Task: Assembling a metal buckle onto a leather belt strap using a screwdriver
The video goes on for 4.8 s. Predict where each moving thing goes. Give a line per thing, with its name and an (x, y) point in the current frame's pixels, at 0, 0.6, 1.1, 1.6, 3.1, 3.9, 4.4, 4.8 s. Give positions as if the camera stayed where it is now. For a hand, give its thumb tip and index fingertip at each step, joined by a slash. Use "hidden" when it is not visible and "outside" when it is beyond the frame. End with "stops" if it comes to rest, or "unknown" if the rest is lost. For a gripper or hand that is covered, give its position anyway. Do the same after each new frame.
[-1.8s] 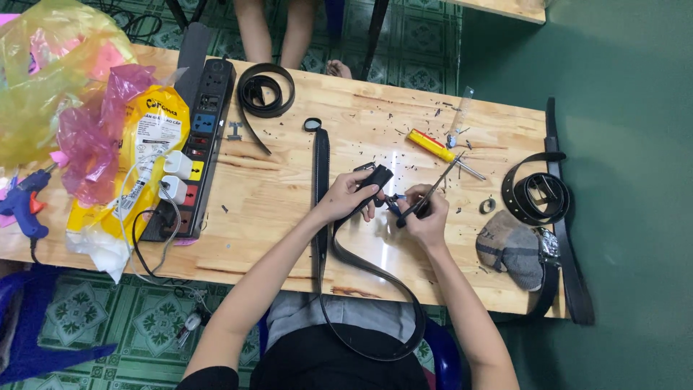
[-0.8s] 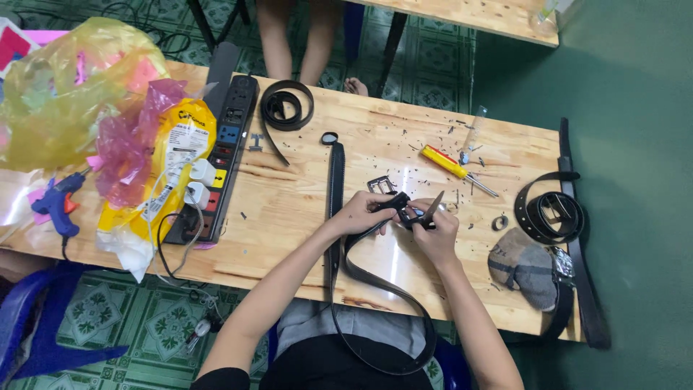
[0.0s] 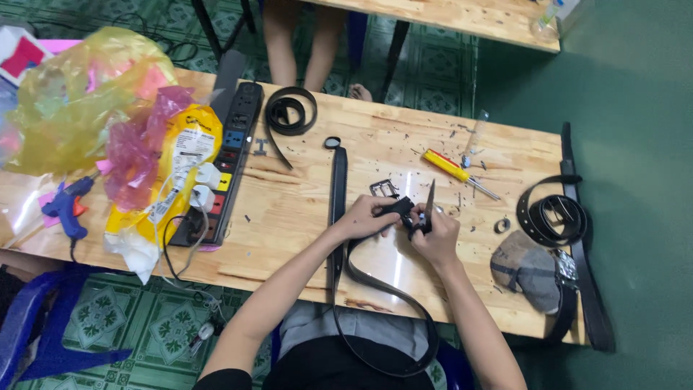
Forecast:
black-handled scissors: (428, 212) (425, 211) (407, 211) stops
left hand: (397, 217)/(405, 203) (382, 191)/(384, 178) (385, 195)/(387, 178) (388, 199)/(391, 182) (384, 195)/(387, 181) (380, 191)/(383, 176) (381, 191)/(383, 178) (387, 197)/(382, 168)
right hand: (413, 213)/(413, 213) (406, 217)/(417, 218) (411, 230)/(423, 222) (414, 233)/(430, 218) (416, 234)/(425, 222) stops

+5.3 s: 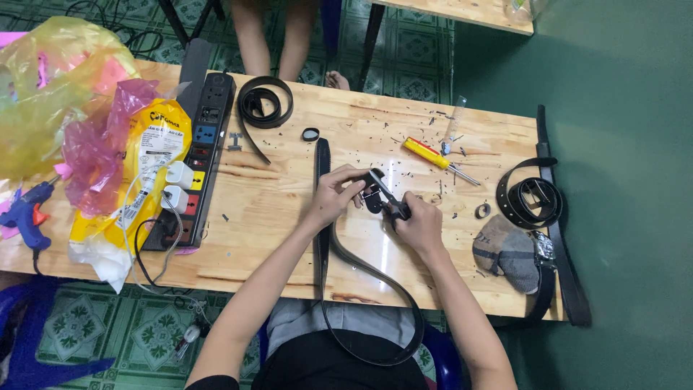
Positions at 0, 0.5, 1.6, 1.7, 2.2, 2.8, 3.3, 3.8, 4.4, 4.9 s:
left hand: (365, 184)/(370, 168) (363, 182)/(369, 172) (355, 169)/(358, 162) (355, 171)/(355, 156) (362, 182)/(348, 148) (361, 178)/(348, 147) (358, 176)/(346, 147) (340, 161)/(340, 145) (349, 169)/(350, 146) (350, 168)/(349, 151)

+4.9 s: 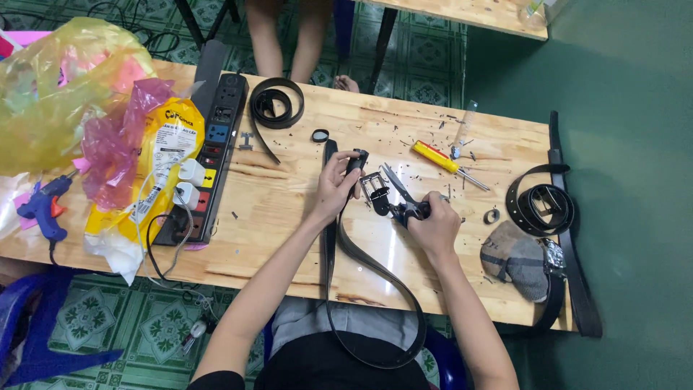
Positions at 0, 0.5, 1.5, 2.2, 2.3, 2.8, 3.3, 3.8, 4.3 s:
left hand: (358, 170)/(358, 152) (369, 178)/(364, 155) (371, 180)/(368, 156) (372, 181)/(368, 157) (370, 180)/(368, 158) (368, 180)/(365, 159) (365, 178)/(361, 158) (371, 184)/(367, 163) (369, 184)/(366, 163)

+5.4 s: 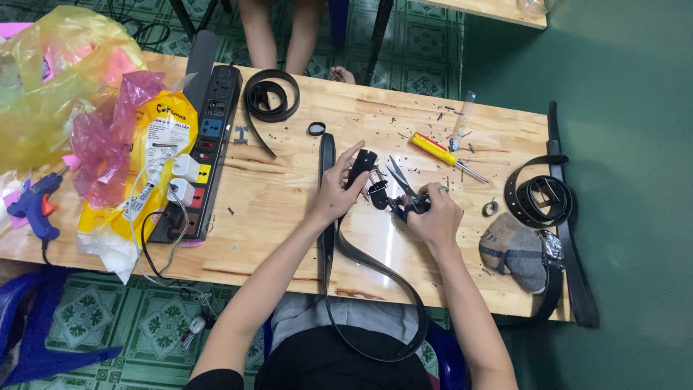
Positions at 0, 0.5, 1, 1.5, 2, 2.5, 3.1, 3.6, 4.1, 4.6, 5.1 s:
black-handled scissors: (408, 191) (407, 192) (404, 192) (401, 192) (401, 190) (399, 192) (400, 193) (421, 185) (408, 192) (403, 195) (402, 196)
left hand: (362, 173)/(361, 146) (362, 169)/(371, 147) (362, 169)/(373, 151) (364, 175)/(358, 141) (363, 176)/(360, 145) (365, 171)/(372, 156) (365, 170)/(370, 155) (364, 170)/(367, 151) (362, 169)/(361, 155) (370, 173)/(368, 161) (361, 164)/(360, 162)
right hand: (414, 212)/(420, 199) (413, 214)/(419, 199) (413, 214)/(418, 199) (412, 215)/(418, 199) (413, 209)/(413, 198) (413, 210)/(414, 200) (415, 210)/(415, 203) (411, 197)/(426, 205) (413, 213)/(423, 201) (417, 206)/(426, 199) (415, 202)/(423, 199)

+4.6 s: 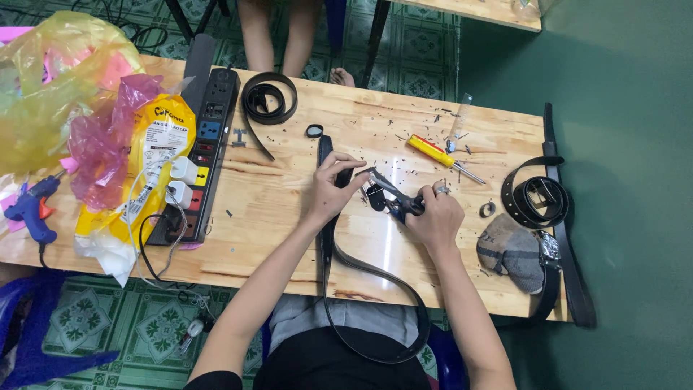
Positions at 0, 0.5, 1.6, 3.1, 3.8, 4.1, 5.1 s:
left hand: (367, 174)/(365, 162) (358, 166)/(357, 163) (358, 166)/(356, 168) (344, 161)/(347, 162) (346, 162)/(351, 163) (346, 163)/(348, 166) (356, 177)/(365, 161)

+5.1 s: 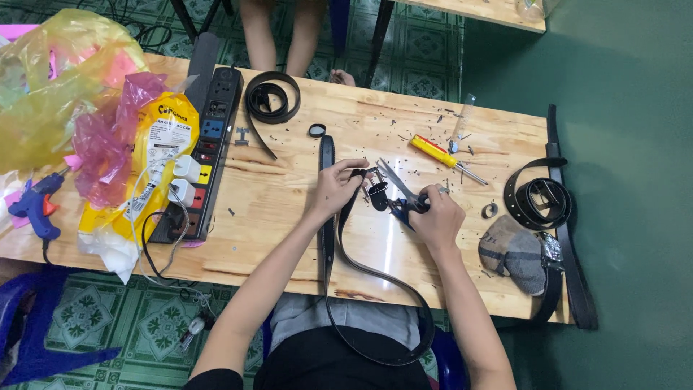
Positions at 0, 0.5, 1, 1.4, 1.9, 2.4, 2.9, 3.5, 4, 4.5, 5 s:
left hand: (359, 177)/(368, 161) (362, 172)/(367, 164) (358, 167)/(361, 164) (360, 167)/(361, 159) (359, 171)/(361, 166) (352, 164)/(353, 167) (350, 163)/(351, 170) (348, 162)/(350, 171) (348, 163)/(351, 171) (352, 177)/(356, 174) (350, 170)/(354, 171)
right hand: (418, 210)/(423, 199) (418, 209)/(424, 198) (419, 207)/(425, 199) (415, 204)/(425, 197) (415, 204)/(427, 196) (418, 205)/(429, 198) (417, 203)/(433, 203) (413, 196)/(432, 195) (412, 201)/(431, 199) (415, 201)/(428, 199) (416, 209)/(425, 199)

